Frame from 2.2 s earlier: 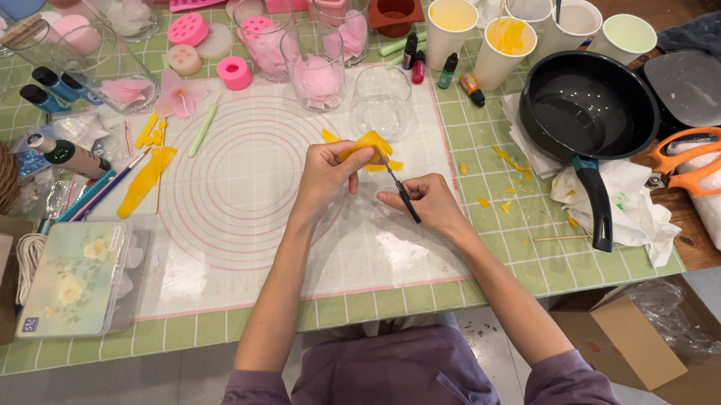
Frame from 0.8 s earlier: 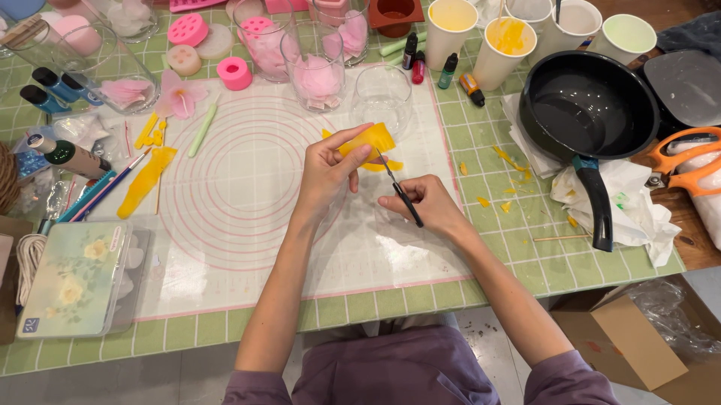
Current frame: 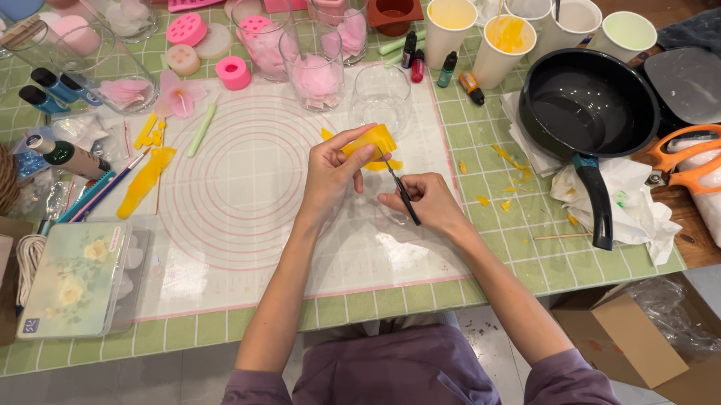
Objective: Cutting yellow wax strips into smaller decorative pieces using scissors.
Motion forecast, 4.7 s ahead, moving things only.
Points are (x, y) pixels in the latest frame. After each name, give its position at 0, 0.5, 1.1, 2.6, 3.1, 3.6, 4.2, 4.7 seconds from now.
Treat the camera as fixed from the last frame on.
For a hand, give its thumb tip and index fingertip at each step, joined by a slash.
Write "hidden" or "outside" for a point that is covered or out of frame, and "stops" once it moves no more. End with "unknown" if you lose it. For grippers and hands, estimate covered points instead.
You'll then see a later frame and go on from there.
left hand: (371, 148)/(376, 127) (372, 148)/(377, 126) (370, 147)/(375, 131) (363, 143)/(364, 150) (364, 143)/(365, 150) (364, 143)/(365, 150) (363, 144)/(364, 149) (360, 144)/(368, 143)

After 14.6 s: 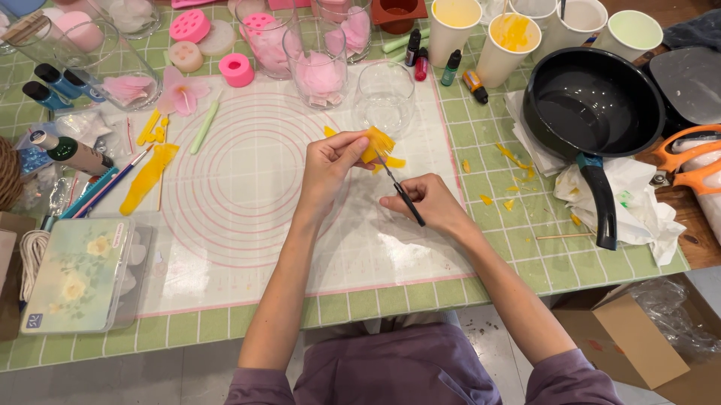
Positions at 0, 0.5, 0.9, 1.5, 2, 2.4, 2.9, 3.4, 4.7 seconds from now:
right hand: (384, 202)/(407, 213) (385, 199)/(407, 212) (384, 200)/(407, 211) (386, 196)/(419, 212) (385, 200)/(406, 212) (385, 198)/(417, 213) (384, 202)/(408, 214) (385, 198)/(422, 213) (385, 197)/(418, 214)

